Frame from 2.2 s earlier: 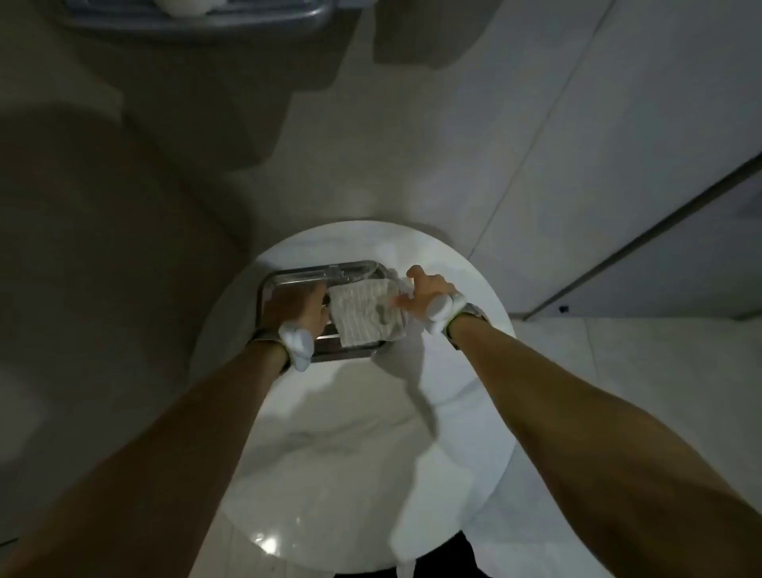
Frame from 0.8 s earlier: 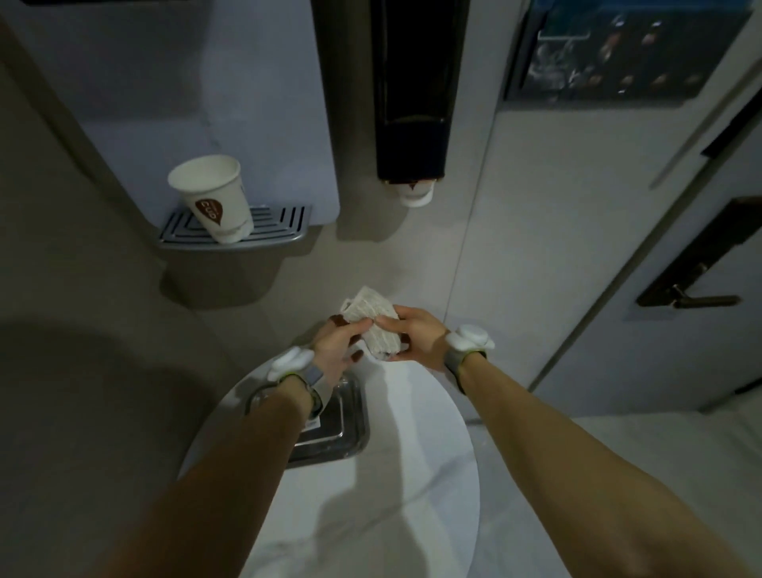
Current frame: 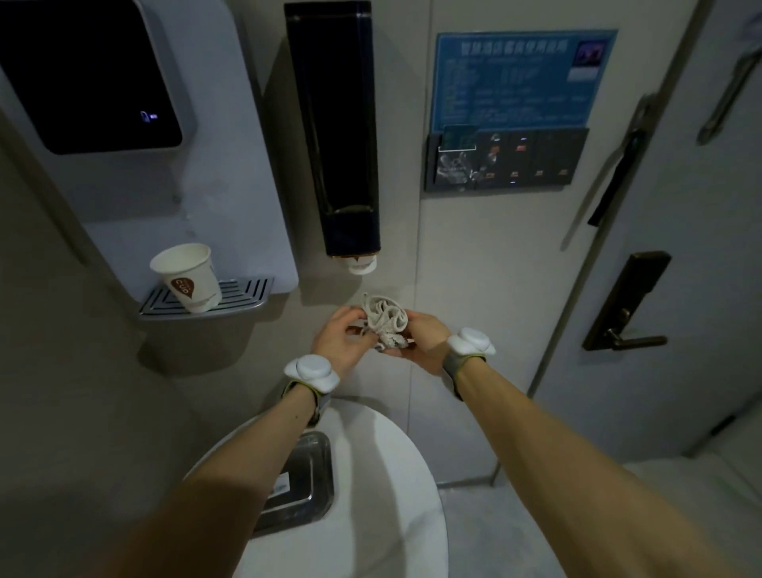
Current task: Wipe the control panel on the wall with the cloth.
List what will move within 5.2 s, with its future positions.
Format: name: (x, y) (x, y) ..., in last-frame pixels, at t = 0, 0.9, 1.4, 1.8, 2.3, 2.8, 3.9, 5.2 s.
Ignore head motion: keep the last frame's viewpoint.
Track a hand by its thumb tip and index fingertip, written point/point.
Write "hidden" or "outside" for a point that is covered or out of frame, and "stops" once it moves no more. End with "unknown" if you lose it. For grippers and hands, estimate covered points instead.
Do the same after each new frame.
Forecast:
white striped cloth: (386, 322) (488, 215) (504, 149) (489, 171) (481, 175) (487, 164) (466, 186) (423, 156)
left hand: (383, 338)/(378, 323) (391, 239)/(406, 221) (375, 217)/(383, 192) (380, 213)/(378, 190) (379, 213)/(378, 189) (379, 212)/(376, 192) (368, 207)/(371, 192) (368, 198)/(373, 178)
right hand: (391, 324)/(379, 318) (495, 212)/(495, 197) (508, 147)/(519, 140) (490, 170)/(498, 171) (485, 179)/(491, 175) (494, 163)/(496, 158) (470, 192)/(476, 192) (435, 148)/(434, 153)

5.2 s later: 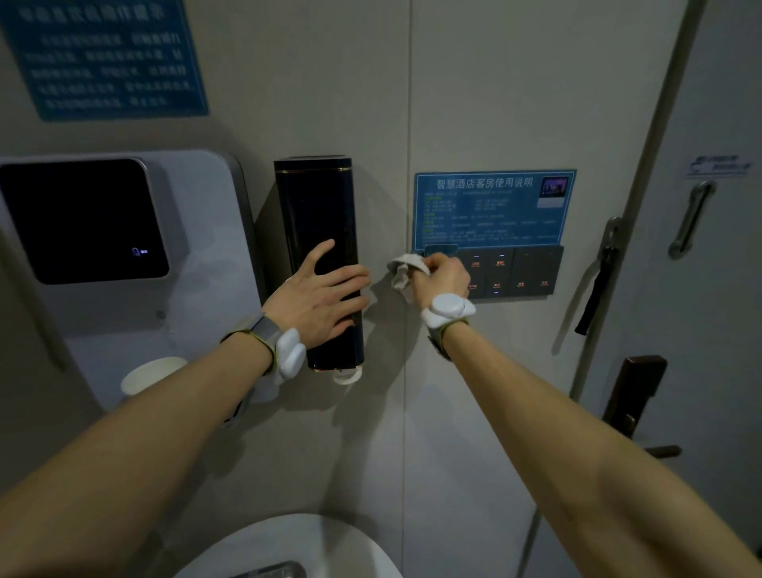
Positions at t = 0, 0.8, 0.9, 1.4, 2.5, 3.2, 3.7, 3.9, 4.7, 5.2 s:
white striped cloth: (406, 272) (427, 278) (445, 277) (451, 275) (451, 283) (436, 301) (419, 297) (414, 285) (441, 299) (440, 294)
right hand: (417, 266)/(416, 269) (439, 271)/(435, 274) (455, 270)/(450, 274) (465, 267)/(459, 266) (467, 283)/(458, 277) (450, 294)/(445, 297) (428, 286)/(429, 290) (427, 272)/(429, 276) (449, 288)/(452, 289) (454, 282)/(455, 284)

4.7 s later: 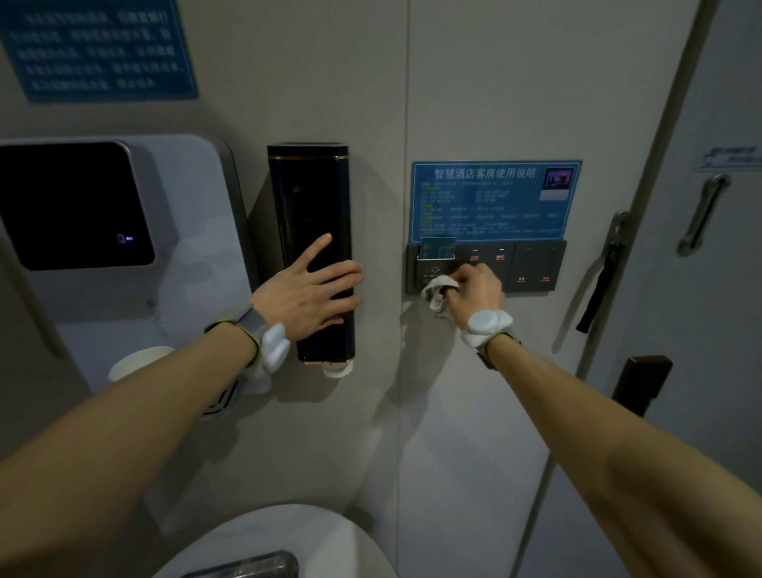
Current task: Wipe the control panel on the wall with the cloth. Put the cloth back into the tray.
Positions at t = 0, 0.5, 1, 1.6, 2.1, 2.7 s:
white striped cloth: (438, 293) (437, 288) (432, 294) (395, 406) (336, 512) (290, 573)
left hand: (339, 313)/(349, 295) (349, 308)/(344, 290) (354, 306)/(348, 286) (369, 418)/(374, 391) (322, 500)/(325, 507) outside/(278, 568)
right hand: (446, 282)/(450, 283) (451, 276)/(453, 278) (449, 284)/(448, 285) (402, 388)/(402, 397) (355, 459)/(340, 496) (310, 571)/(309, 559)

